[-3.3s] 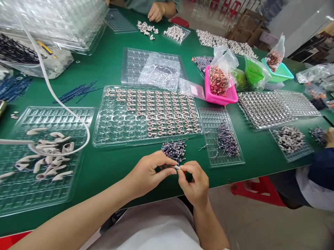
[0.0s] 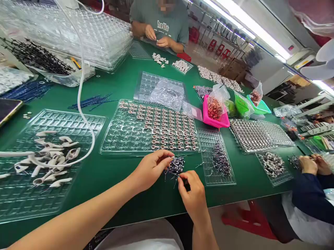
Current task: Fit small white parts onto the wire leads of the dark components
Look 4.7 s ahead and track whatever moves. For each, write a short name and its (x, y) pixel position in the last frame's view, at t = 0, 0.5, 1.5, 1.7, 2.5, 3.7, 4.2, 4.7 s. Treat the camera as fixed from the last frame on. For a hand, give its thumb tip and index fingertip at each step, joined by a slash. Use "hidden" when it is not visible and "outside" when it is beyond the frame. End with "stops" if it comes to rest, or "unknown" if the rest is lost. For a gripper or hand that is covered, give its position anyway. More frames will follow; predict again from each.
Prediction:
white plastic earbud shell: (170, 159) (166, 161) (165, 175) (164, 174) hidden (177, 177) stops
dark component with wire leads: (177, 177) (176, 179) (181, 182) (180, 181) (181, 183) (186, 179) (185, 180) (182, 180)
left hand: (171, 159)/(174, 158) (165, 162)/(171, 158) (179, 178)/(172, 184) (179, 177)/(172, 184) (182, 181)/(172, 188) (176, 176)/(182, 175) (176, 176)/(182, 172) (176, 178)/(183, 176)
right hand: (183, 179)/(179, 178) (182, 179)/(179, 180) (182, 186)/(185, 181) (181, 186)/(182, 182) (184, 188)/(182, 186) (191, 185)/(189, 185) (188, 185)/(187, 185) (184, 184)/(182, 185)

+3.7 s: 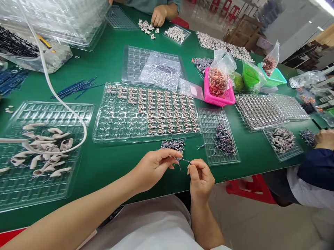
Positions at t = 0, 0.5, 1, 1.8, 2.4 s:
dark component with wire leads: (187, 161) (186, 162) (182, 162) (180, 161) (182, 163)
right hand: (192, 166)/(190, 166) (190, 167)/(188, 166) (185, 166)/(183, 167) (182, 165)/(180, 163) (182, 168)/(181, 165)

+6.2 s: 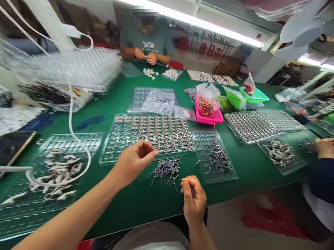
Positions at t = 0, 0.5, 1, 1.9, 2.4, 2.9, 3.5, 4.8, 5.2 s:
white plastic earbud shell: (156, 152) (165, 163) (157, 166) (163, 173) (162, 176) hidden hidden (160, 176) (160, 177)
dark component with wire leads: hidden (172, 182) (173, 181) (181, 173) (176, 176) (177, 179) stops
left hand: (154, 151)/(152, 150) (165, 162)/(165, 164) (160, 169)/(165, 165) (169, 177)/(173, 179) (175, 180)/(172, 185) (171, 180)/(172, 184) (171, 181)/(172, 183) (171, 179)/(168, 185) (169, 178)/(167, 185)
right hand: (185, 185)/(181, 184) (179, 185)/(176, 183) (178, 187)/(174, 180) (182, 174)/(183, 173) (178, 178)/(180, 176) (181, 184)/(181, 181) (178, 185)/(177, 184) (181, 185)/(178, 185) (183, 183)/(181, 184)

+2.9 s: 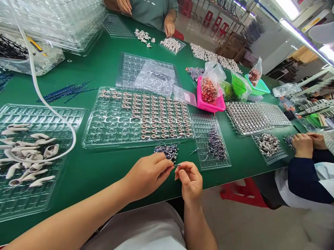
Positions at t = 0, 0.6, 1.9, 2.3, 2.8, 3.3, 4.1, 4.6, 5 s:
white plastic earbud shell: hidden hidden (160, 163) (159, 164) (169, 161) (170, 160) (172, 163) (172, 165) (174, 166)
left hand: (171, 167)/(171, 170) (171, 167)/(171, 170) (172, 166)/(167, 172) (170, 166)/(167, 172) (167, 161)/(174, 162) (167, 160)/(175, 158) (170, 164)/(174, 162) (170, 165)/(174, 164) (172, 168)/(176, 165)

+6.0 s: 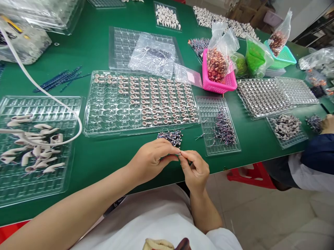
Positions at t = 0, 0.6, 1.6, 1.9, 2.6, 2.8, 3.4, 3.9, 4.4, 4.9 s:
white plastic earbud shell: (178, 154) (177, 153) (70, 111) hidden hidden hidden hidden hidden hidden hidden
white plastic earbud shell: hidden hidden hidden (131, 101) (144, 113) (164, 140) (159, 148) hidden hidden hidden
dark component with wire leads: hidden hidden hidden hidden hidden (177, 150) (177, 152) (172, 160) (173, 158) (174, 153)
left hand: (177, 155)/(181, 154) (177, 154)/(180, 152) (82, 110)/(82, 104) (132, 100)/(128, 102) (146, 115)/(144, 118) (164, 142)/(165, 134) (161, 147)/(166, 146) (169, 163)/(170, 161) (170, 157)/(167, 162) (166, 153)/(167, 157)
right hand: (182, 158)/(180, 154) (181, 157)/(179, 152) (180, 158)/(177, 154) (180, 158)/(177, 155) (187, 156)/(183, 154) (183, 153)/(179, 149) (183, 151)/(179, 152) (178, 161)/(173, 162) (177, 160)/(174, 158) (178, 156)/(176, 158)

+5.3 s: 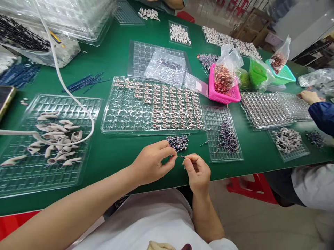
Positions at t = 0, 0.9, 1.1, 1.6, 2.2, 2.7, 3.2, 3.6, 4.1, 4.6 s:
white plastic earbud shell: hidden (167, 146) (167, 145) (174, 150) (176, 152) (177, 153) (179, 155) (179, 157) (181, 159) (181, 161)
left hand: (174, 155)/(174, 159) (166, 147)/(173, 139) (174, 146)/(178, 142) (176, 148)/(175, 147) (178, 150)/(176, 150) (178, 152)/(177, 151) (181, 154)/(178, 152) (180, 156)/(178, 155) (181, 160)/(180, 160) (181, 162)/(181, 161)

